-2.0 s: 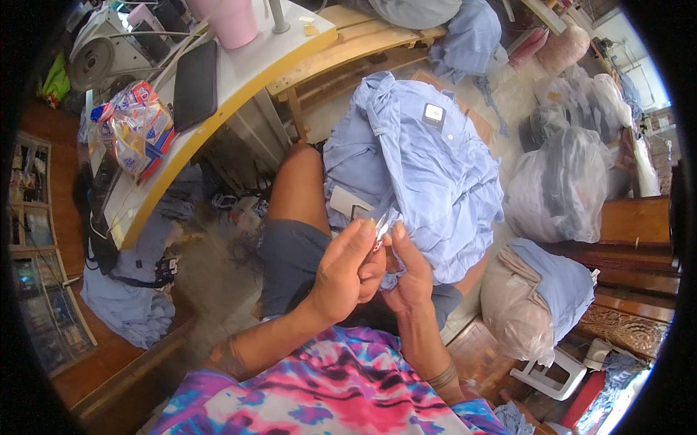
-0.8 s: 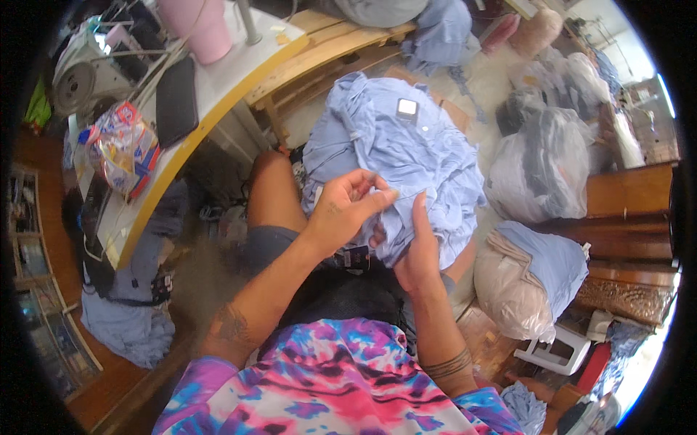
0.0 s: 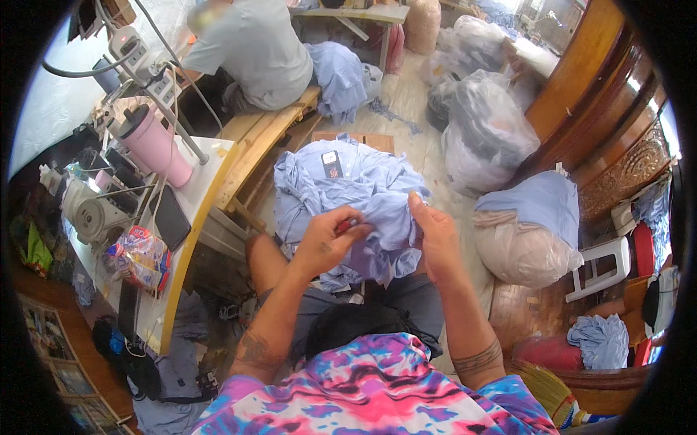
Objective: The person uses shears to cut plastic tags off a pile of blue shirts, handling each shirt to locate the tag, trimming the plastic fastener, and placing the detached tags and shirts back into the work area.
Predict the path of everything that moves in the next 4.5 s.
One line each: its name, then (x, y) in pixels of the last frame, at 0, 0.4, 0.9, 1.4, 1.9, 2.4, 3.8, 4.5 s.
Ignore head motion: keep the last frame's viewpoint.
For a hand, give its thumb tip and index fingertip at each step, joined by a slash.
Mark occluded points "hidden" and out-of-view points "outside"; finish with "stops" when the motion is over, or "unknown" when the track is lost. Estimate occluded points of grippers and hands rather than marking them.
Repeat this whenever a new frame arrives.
red-handled thread snips: (344, 226) (194, 178) (282, 173) (258, 176) (232, 180) (203, 185) stops
light blue shirt with hang tags: (372, 234) (364, 237) (340, 227) (336, 212) (331, 229) (349, 228) (337, 221) (338, 219)
left hand: (365, 233)/(361, 222) (257, 158)/(243, 166) (300, 171)/(288, 177) (309, 238)/(300, 237) (222, 181)/(212, 174) (308, 204)/(302, 187) (363, 250)/(350, 220) (367, 252)/(357, 230)
right hand: (416, 199)/(403, 224) (476, 220)/(456, 251) (393, 212)/(408, 217) (392, 182)/(395, 193) (370, 206)/(379, 193) (390, 210)/(389, 207) (373, 253)/(375, 242) (378, 249)/(380, 241)

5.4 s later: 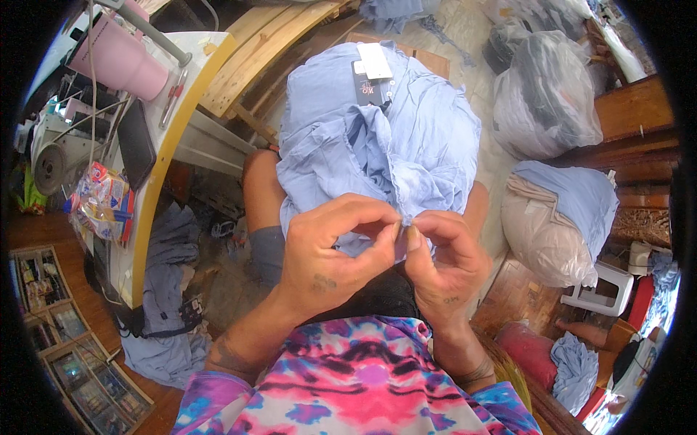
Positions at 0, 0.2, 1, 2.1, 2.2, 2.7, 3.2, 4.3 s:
red-handled thread snips: (173, 97) (173, 97) (173, 97) (173, 97) (173, 97) (173, 97) hidden (346, 232)
light blue shirt with hang tags: (368, 172) (368, 171) (361, 173) (362, 174) (362, 174) (359, 176) (345, 173) (341, 177)
left hand: (390, 231)/(392, 218) (390, 231)/(391, 218) (390, 233)/(395, 222) (384, 225)/(384, 225) (384, 224)/(386, 229) (379, 226)/(379, 241) (326, 206)/(322, 212) (331, 256)/(352, 240)
right hand: (408, 234)/(416, 224) (411, 235)/(417, 221) (405, 246)/(419, 224) (407, 224)/(401, 228) (408, 224)/(403, 227) (401, 229)/(393, 227) (376, 217)/(374, 220) (382, 209)/(367, 206)

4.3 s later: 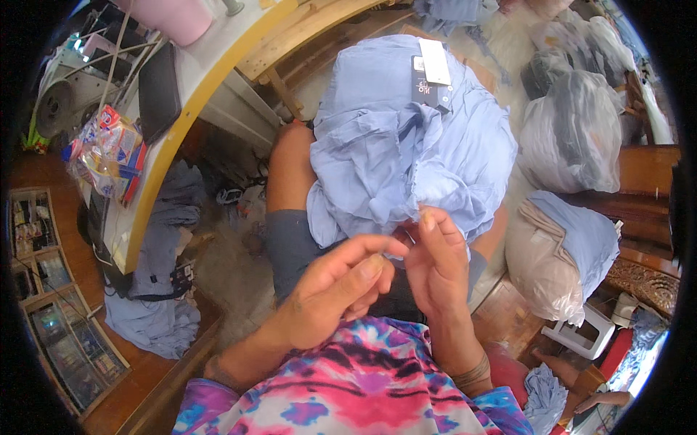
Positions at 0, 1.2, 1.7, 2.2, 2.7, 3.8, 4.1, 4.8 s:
red-handled thread snips: (399, 240) (373, 265) (351, 262) (348, 229) (352, 274) (351, 261) (352, 250) (333, 229)
light blue shirt with hang tags: (394, 176) (391, 175) (390, 174) (390, 172) (385, 173) stops
left hand: (376, 263)/(395, 246) (391, 267)/(396, 251) (378, 263)/(379, 245) (384, 225)/(384, 233) (369, 278)/(365, 244) (370, 271)/(366, 245) (368, 257)/(369, 246) (359, 225)/(355, 225)
right hand: (431, 219)/(416, 213) (406, 252)/(404, 240) (407, 244)/(405, 236) (414, 238)/(409, 232) (398, 237)/(392, 228) (396, 232)/(388, 227) (388, 232)/(379, 228) (383, 236)/(376, 233)

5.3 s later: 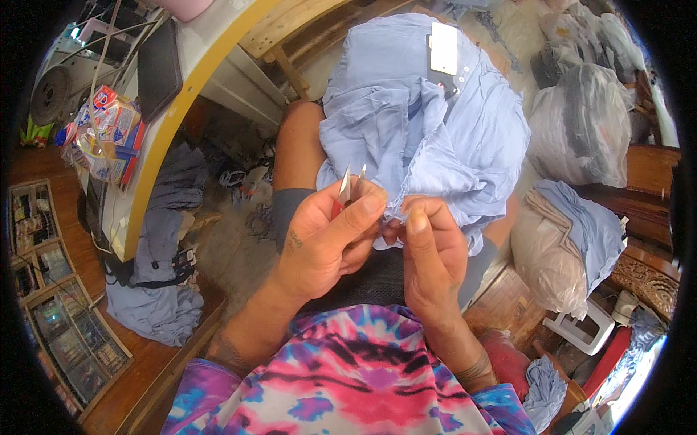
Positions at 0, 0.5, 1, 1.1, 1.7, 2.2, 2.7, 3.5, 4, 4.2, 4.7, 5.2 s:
red-handled thread snips: (348, 194) (360, 243) (368, 242) (368, 242) (365, 236) (351, 218) (362, 207) (362, 221) (359, 202) (356, 202) (339, 195) (347, 198)
left hand: (371, 197)/(378, 208) (376, 249)/(379, 227) (384, 250)/(384, 230) (384, 250)/(383, 230) (384, 243)/(382, 236) (385, 217)/(380, 205) (393, 207)/(394, 215) (405, 212)/(401, 223) (382, 189)/(383, 204) (388, 198)/(387, 211) (390, 200)/(375, 195) (382, 201)/(376, 185)
right hand: (418, 215)/(403, 213) (416, 218)/(405, 216) (423, 218)/(409, 217) (423, 216)/(409, 215) (422, 211)/(407, 215) (418, 213)/(404, 216) (425, 218)/(415, 220) (428, 212)/(415, 225) (440, 198)/(431, 226) (447, 203)/(437, 228) (444, 199)/(431, 217) (413, 174)/(406, 186)

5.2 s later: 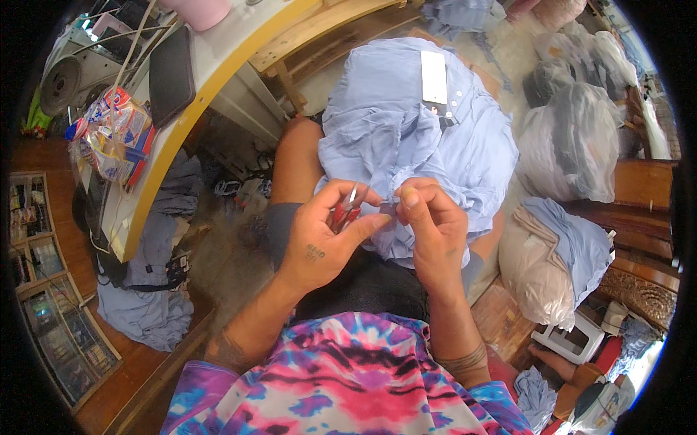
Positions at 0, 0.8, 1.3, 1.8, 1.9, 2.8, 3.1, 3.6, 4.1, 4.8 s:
red-handled thread snips: (345, 212) (354, 178) (354, 200) (364, 193) (363, 194) (352, 194) (355, 206) (398, 220) (392, 227) (377, 218)
light blue shirt with hang tags: (401, 169) (397, 156) (394, 162) (390, 160) (389, 160) (390, 167) (405, 178) (422, 185) stops
left hand: (378, 215)/(372, 201) (367, 182)/(373, 188) (341, 198)/(366, 202) (357, 200)/(376, 207) (357, 200)/(375, 206) (370, 197)/(373, 206) (386, 216)/(388, 218) (430, 234)/(423, 230) (426, 241)/(420, 235) (415, 244)/(409, 226)
right hand: (407, 192)/(400, 203) (413, 182)/(405, 189) (403, 168)/(387, 182) (402, 171)/(387, 181) (400, 172)/(385, 181) (408, 205)/(401, 211) (445, 226)/(434, 230) (457, 249)/(445, 250) (466, 242)/(450, 243) (466, 232)/(458, 241)

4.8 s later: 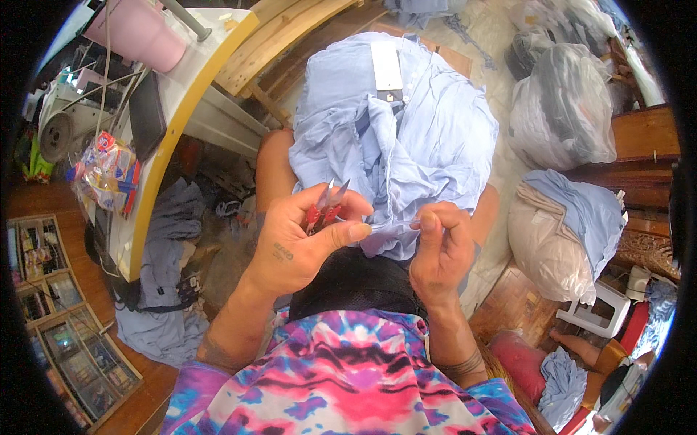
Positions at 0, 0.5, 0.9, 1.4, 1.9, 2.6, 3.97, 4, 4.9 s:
red-handled thread snips: (325, 209) (327, 195) (371, 189) (354, 176) (352, 185) (341, 240) (327, 239) (327, 239) (322, 215)
light blue shirt with hang tags: (374, 169) (376, 167) (401, 168) (396, 168) (376, 168) (362, 170) stops
left hand: (366, 229)/(360, 213) (372, 225)/(361, 209) (413, 230)/(404, 205) (387, 212)/(380, 190) (363, 199)/(375, 193) (360, 247)/(350, 225) (343, 245)/(336, 220) (343, 245)/(336, 220) (352, 219)/(341, 200)
right hand: (429, 211)/(424, 222) (418, 222)/(433, 216) (366, 237)/(425, 210) (399, 228)/(440, 193) (402, 222)/(397, 194) (377, 229)/(382, 205) (358, 229)/(362, 204) (357, 229)/(362, 205) (363, 235)/(367, 209)

